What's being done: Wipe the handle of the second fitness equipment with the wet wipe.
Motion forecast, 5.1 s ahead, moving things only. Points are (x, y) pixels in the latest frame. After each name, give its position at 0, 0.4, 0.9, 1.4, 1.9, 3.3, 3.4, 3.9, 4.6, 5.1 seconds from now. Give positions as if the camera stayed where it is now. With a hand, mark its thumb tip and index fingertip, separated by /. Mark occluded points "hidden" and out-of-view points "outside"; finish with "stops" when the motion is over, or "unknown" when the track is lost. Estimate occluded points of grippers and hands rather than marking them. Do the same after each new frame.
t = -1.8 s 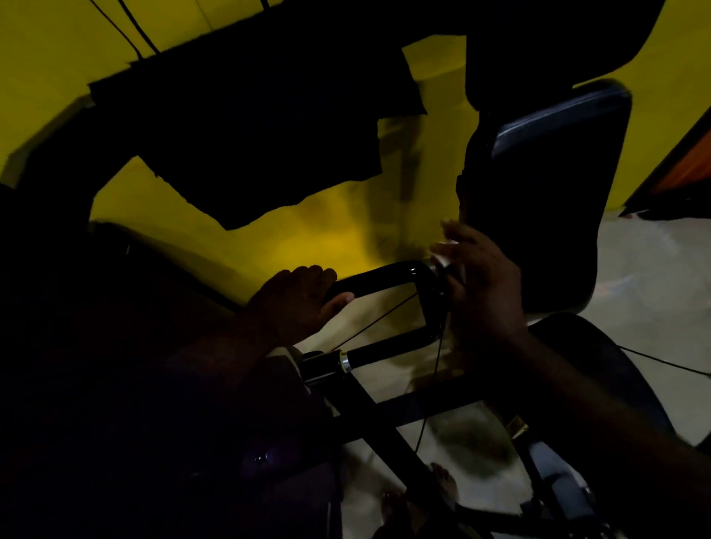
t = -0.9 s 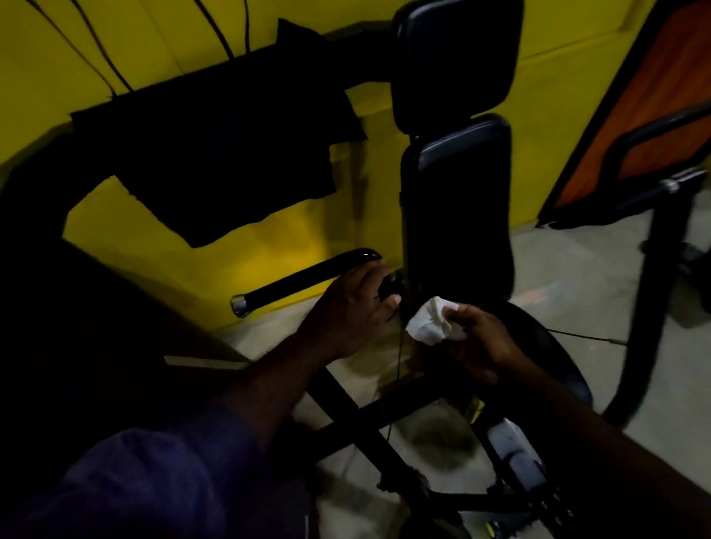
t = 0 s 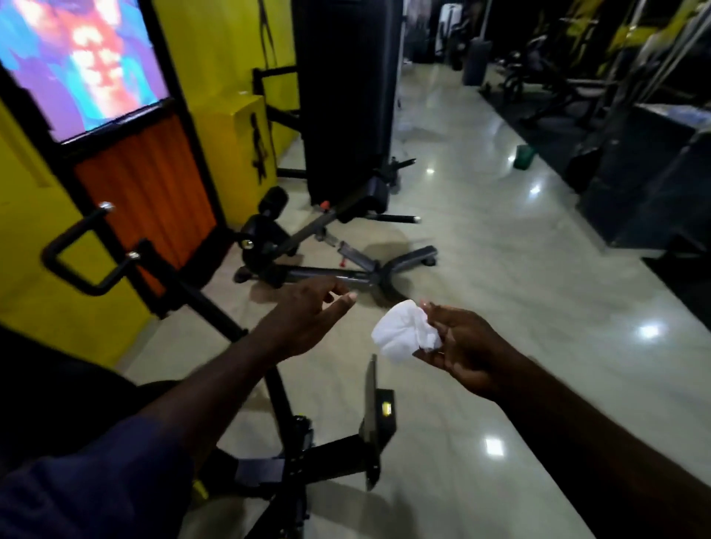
white wet wipe: (403, 330) (547, 305) (490, 184) (393, 138) (271, 137) (106, 201) (103, 201) (124, 214) (114, 211) (105, 204)
left hand: (364, 294)/(356, 298) (501, 257)/(487, 262) (444, 178)/(443, 182) (356, 141)/(351, 147) (255, 150)/(243, 160) (102, 228)/(74, 235) (105, 231)/(76, 237) (106, 236)/(73, 236) (102, 224)/(66, 227) (115, 233)/(73, 233)
right hand: (431, 305)/(414, 314) (559, 283)/(550, 289) (491, 168)/(491, 174) (390, 122)/(392, 127) (271, 130)/(267, 130) (119, 199)/(112, 203) (112, 199)/(107, 203) (119, 207)/(116, 213) (111, 202)/(114, 210) (121, 200)/(108, 203)

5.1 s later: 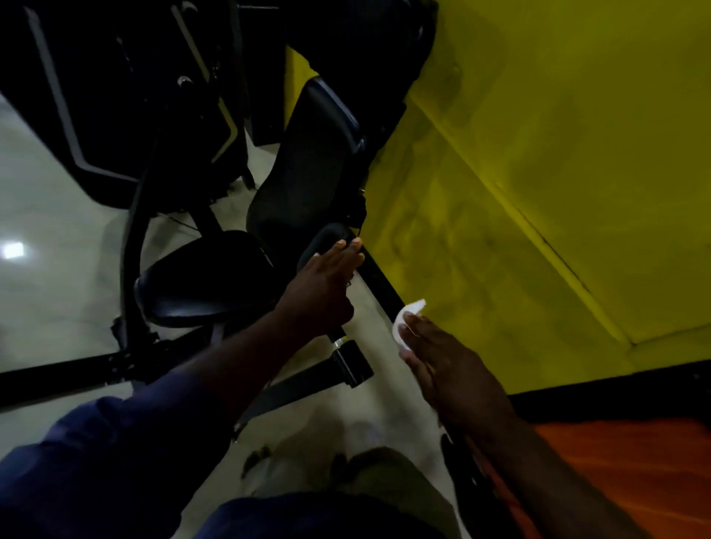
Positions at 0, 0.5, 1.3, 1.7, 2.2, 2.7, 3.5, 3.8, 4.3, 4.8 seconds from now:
white wet wipe: (405, 321) (370, 287) (330, 230) (382, 303) (358, 243) (349, 243) (417, 313) (361, 273) (306, 252) (285, 271)
left hand: (336, 303)/(357, 252) (345, 331)/(324, 296) (350, 318)/(336, 304) (348, 333)/(336, 319) (348, 347)/(328, 321) (345, 358)/(321, 328) (338, 365)/(323, 324) (330, 335)/(320, 319) (313, 332)/(297, 315) (286, 335)/(276, 322)
right hand: (414, 355)/(407, 327) (384, 303)/(366, 285) (339, 235)/(333, 237) (392, 310)/(383, 312) (370, 248)/(364, 248) (357, 241)/(338, 253) (420, 314)/(410, 297) (393, 275)/(363, 283) (324, 240)/(308, 252) (301, 268)/(298, 279)

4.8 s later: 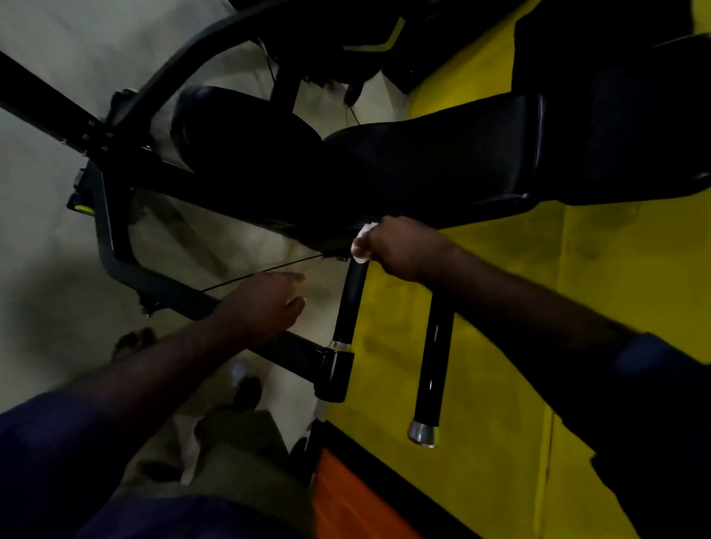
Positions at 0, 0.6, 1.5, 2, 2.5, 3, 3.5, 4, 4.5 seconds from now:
white wet wipe: (363, 242) (412, 238) (401, 265) (383, 281) (367, 295) (348, 311) (359, 269) (363, 284) (358, 285)
left hand: (305, 295)/(303, 270) (302, 285)/(304, 263) (330, 299)/(317, 274) (347, 286)/(341, 264) (413, 256)/(447, 236) (428, 263)/(466, 273) (424, 248)/(460, 271) (395, 238)/(460, 272) (394, 245)/(459, 266)
right hand: (381, 256)/(367, 260) (430, 255)/(412, 253) (422, 261)/(407, 256) unknown

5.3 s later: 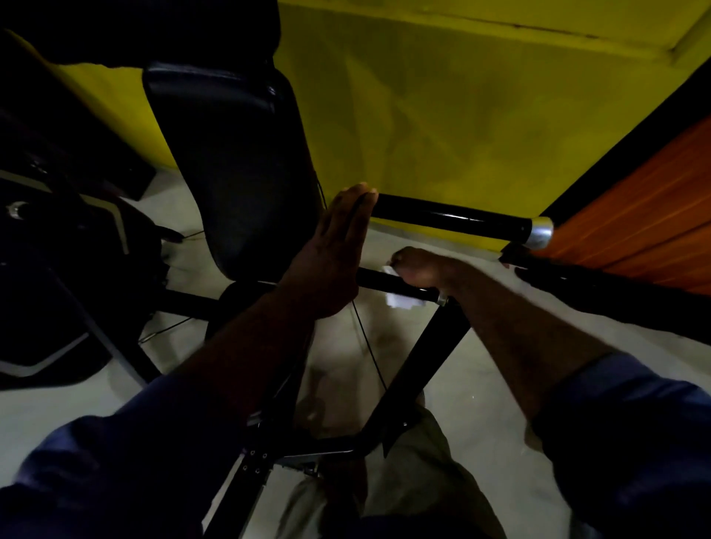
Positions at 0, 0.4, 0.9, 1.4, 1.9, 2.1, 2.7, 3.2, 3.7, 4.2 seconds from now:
white wet wipe: (401, 293) (419, 289) (366, 262) (342, 299) (390, 180) (440, 190) (443, 193) (525, 207) (531, 204) (520, 213)
left hand: (346, 271)/(364, 192) (338, 270)/(364, 189) (345, 253)/(352, 190) (283, 267)/(325, 269) (318, 215)/(340, 215) (351, 208)/(351, 193) (415, 190)/(394, 187) (473, 210)/(445, 208) (479, 208)/(439, 210) (484, 208)/(442, 213)
right hand: (386, 264)/(389, 277) (410, 274)/(411, 289) (389, 291)/(364, 277) (365, 292)/(352, 290) (435, 233)/(398, 197) (484, 263)/(443, 210) (467, 250)/(437, 204) (531, 247)/(520, 215) (531, 228)/(522, 212) (522, 229)/(513, 223)

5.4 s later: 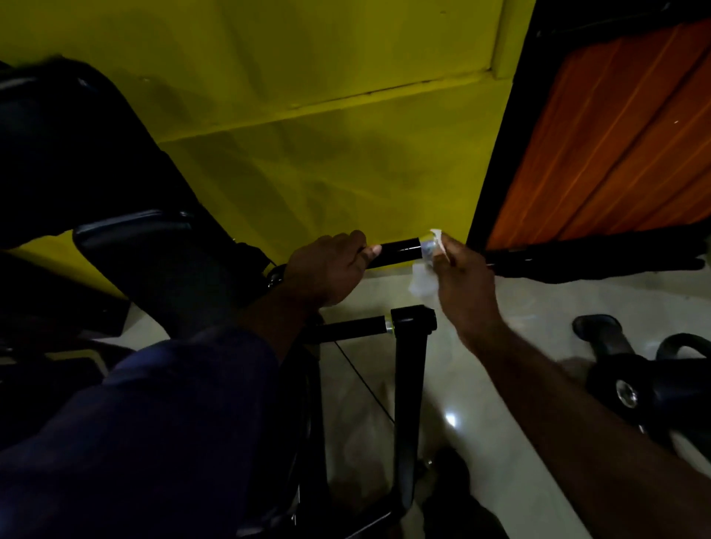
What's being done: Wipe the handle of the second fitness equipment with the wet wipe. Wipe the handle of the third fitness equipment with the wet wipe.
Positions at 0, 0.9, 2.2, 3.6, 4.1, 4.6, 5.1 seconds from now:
white wet wipe: (429, 264) (435, 271) hidden hidden outside outside outside
right hand: (434, 252)/(424, 240) (439, 259)/(436, 249) unknown

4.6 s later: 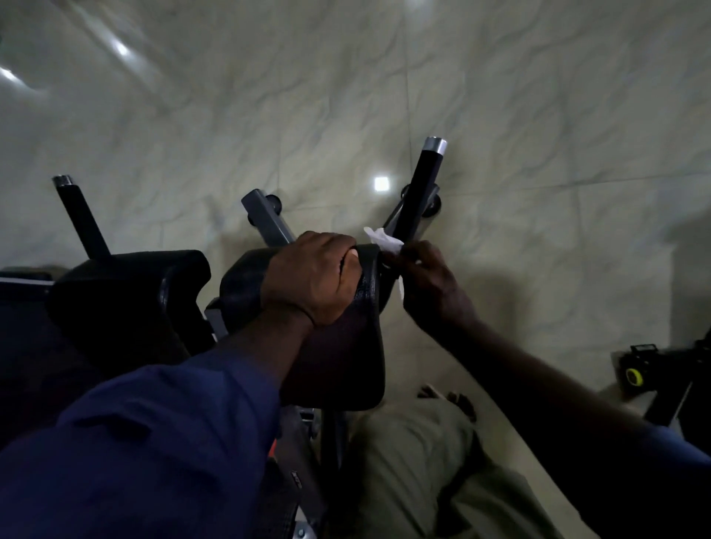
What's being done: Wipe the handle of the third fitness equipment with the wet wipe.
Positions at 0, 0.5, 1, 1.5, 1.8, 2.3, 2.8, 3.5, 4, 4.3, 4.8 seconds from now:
white wet wipe: (386, 242) (386, 234) (391, 254) (395, 242) (427, 154) (433, 122) (449, 173) (430, 181) (425, 241) (394, 289) (397, 285)
right hand: (409, 254)/(392, 239) (405, 250)/(387, 237) (407, 253)/(393, 243) (406, 257)/(392, 240) (422, 194)/(414, 182) (429, 146)/(415, 137) (436, 180)/(421, 204) (436, 167)/(424, 169) (421, 223)/(415, 214) (394, 281)/(378, 278) (396, 276)/(384, 267)

